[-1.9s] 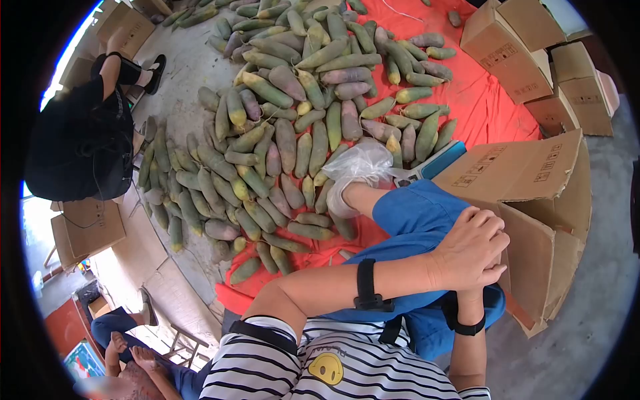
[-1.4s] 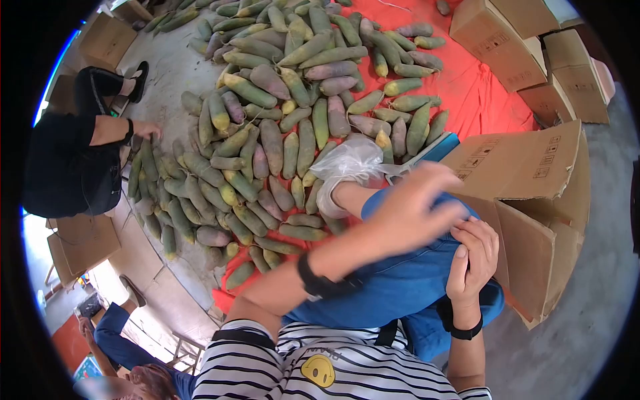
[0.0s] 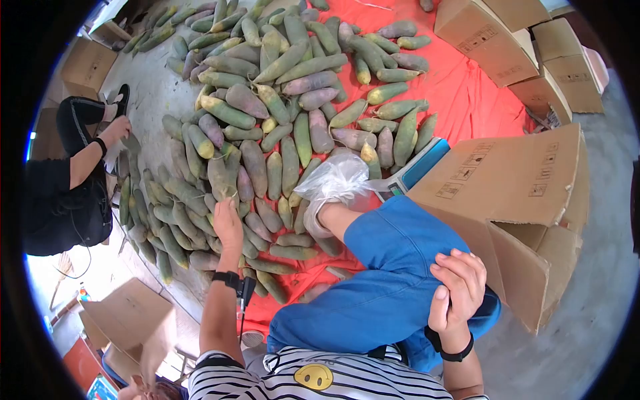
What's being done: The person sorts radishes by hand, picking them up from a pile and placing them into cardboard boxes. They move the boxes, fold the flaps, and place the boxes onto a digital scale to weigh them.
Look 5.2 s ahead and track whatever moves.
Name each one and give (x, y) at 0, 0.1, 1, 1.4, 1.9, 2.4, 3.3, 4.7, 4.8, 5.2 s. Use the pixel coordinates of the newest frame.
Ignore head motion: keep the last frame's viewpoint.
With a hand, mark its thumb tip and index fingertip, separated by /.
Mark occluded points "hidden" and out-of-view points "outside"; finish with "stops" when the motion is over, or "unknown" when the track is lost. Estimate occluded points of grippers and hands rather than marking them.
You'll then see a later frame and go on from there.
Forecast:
right hand: (440, 286)/(436, 270) (442, 286)/(438, 270) (454, 291)/(466, 285) (454, 287)/(470, 266) (470, 293)/(471, 288) (463, 286)/(464, 279) (463, 281)/(465, 266) (429, 317)/(467, 293) (428, 317)/(467, 295) (431, 326)/(469, 302)

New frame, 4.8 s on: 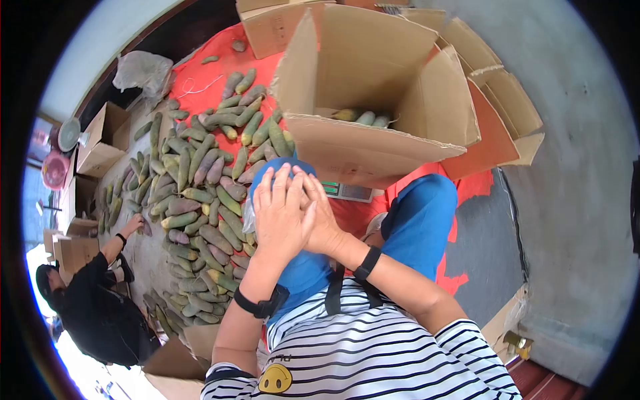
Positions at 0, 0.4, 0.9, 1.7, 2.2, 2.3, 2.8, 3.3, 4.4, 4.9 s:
long light green radish: hidden hidden (200, 263) (200, 263) (219, 262) (225, 259) (236, 98) (321, 86) stops
long dark green radish: hidden hidden (188, 195) (188, 195) (188, 195) (188, 195) (188, 195) (188, 195) (204, 194) (244, 227)
left hand: (310, 207)/(299, 175) (310, 213)/(297, 180) (326, 205)/(310, 173) (191, 269)/(186, 262) (227, 281)/(216, 280) (233, 269)/(229, 274) (203, 151)/(198, 131) (254, 210)/(243, 202) (195, 202)/(193, 197) (247, 238)/(238, 242)
right hand: (279, 227)/(273, 189) (282, 230)/(276, 192) (292, 221)/(289, 186) (250, 192)/(246, 181) (244, 194)/(245, 183) (247, 193)/(249, 183) (268, 188)/(268, 180) (274, 185)/(272, 176) (240, 198)/(236, 188) (248, 195)/(241, 181)

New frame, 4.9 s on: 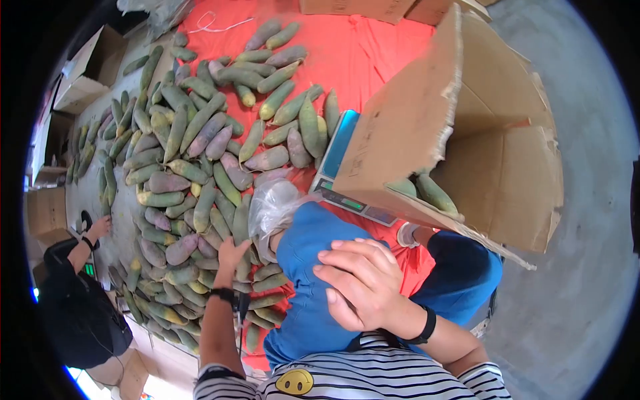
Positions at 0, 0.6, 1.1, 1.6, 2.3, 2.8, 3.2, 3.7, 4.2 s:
long dark green radish: (241, 222) (429, 26) (441, 143) stops
tapered green radish: (309, 127) (309, 127) (309, 127) (309, 127) (307, 117) (284, 143) (584, 203) hidden hidden
left hand: (248, 243)/(234, 242) (576, 210)/(570, 156) (272, 238)/(269, 225) (297, 187)/(294, 179) (317, 150)/(319, 143) (265, 158)/(259, 147) (489, 286)/(578, 241) (254, 228)/(242, 211) (205, 220)/(189, 207)
right hand: (332, 290)/(324, 269) (373, 282)/(375, 272) (377, 276)/(372, 268) (369, 276)/(361, 262) (371, 269)/(358, 251) (373, 275)/(365, 256) (377, 279)/(374, 267) (374, 277)/(365, 270) (350, 284)/(341, 270)

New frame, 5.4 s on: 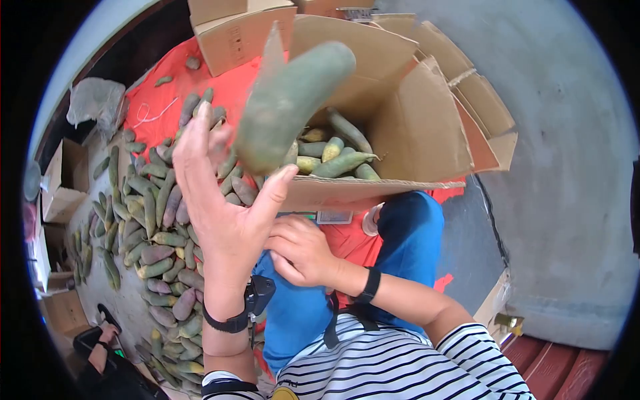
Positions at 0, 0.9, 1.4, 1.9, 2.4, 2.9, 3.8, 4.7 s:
open cardboard box with torn flaps: (370, 130) (370, 130) (370, 130) (370, 130) (349, 119) (356, 128) (410, 160) (491, 338)
left hand: (262, 164)/(210, 109) (303, 244)/(294, 223) (276, 253)/(261, 233) (263, 255)/(235, 231) (268, 115)/(247, 122) (263, 108)/(244, 110) (415, 153)/(415, 148) (459, 254)/(459, 246)
right hand: (276, 255)/(269, 247) (416, 370)/(404, 366) outside (475, 265)/(465, 275) (490, 184)/(478, 191) (448, 112)/(447, 117) (485, 195)/(480, 203) (533, 295)/(528, 303)

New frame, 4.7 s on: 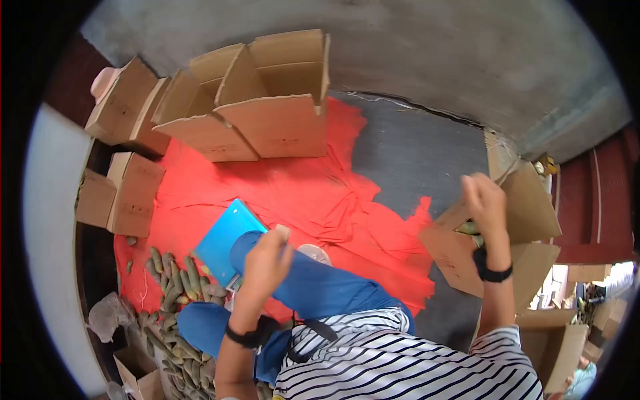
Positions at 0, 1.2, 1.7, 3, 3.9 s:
open brown cardboard box: (280, 70) (300, 173) (302, 175) (166, 246) (173, 239)
printed cardboard box: (278, 105) (308, 196) (313, 201) (346, 186) (409, 131)
left hand: (290, 246)/(281, 241) (230, 242)/(203, 233) (245, 226)/(246, 224) (158, 333)/(160, 326) (169, 322)/(168, 319)
right hand: (466, 179)/(473, 192) (351, 232)/(352, 228) (362, 242)/(347, 236) (191, 270)/(191, 263) (442, 151)/(439, 153)

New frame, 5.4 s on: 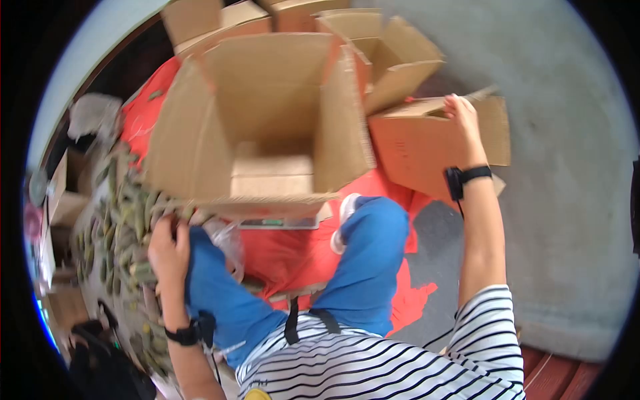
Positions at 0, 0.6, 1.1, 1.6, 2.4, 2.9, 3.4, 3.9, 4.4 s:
printed cardboard box: (435, 145) (422, 123) stops
left hand: (180, 223)/(174, 216) (180, 226)/(174, 220) (221, 241)/(205, 231) (227, 243)/(214, 239) (243, 232)/(229, 228) (249, 232)/(236, 227) (247, 235)/(235, 230) (235, 239)/(222, 235) (171, 271)/(163, 265)
right hand: (453, 95)/(445, 99) (424, 159)/(427, 150) (341, 234)/(344, 224) (351, 230)/(360, 232) outside outside/(309, 397) (338, 229)/(348, 239) (335, 217)/(343, 235) (336, 216)/(340, 227)

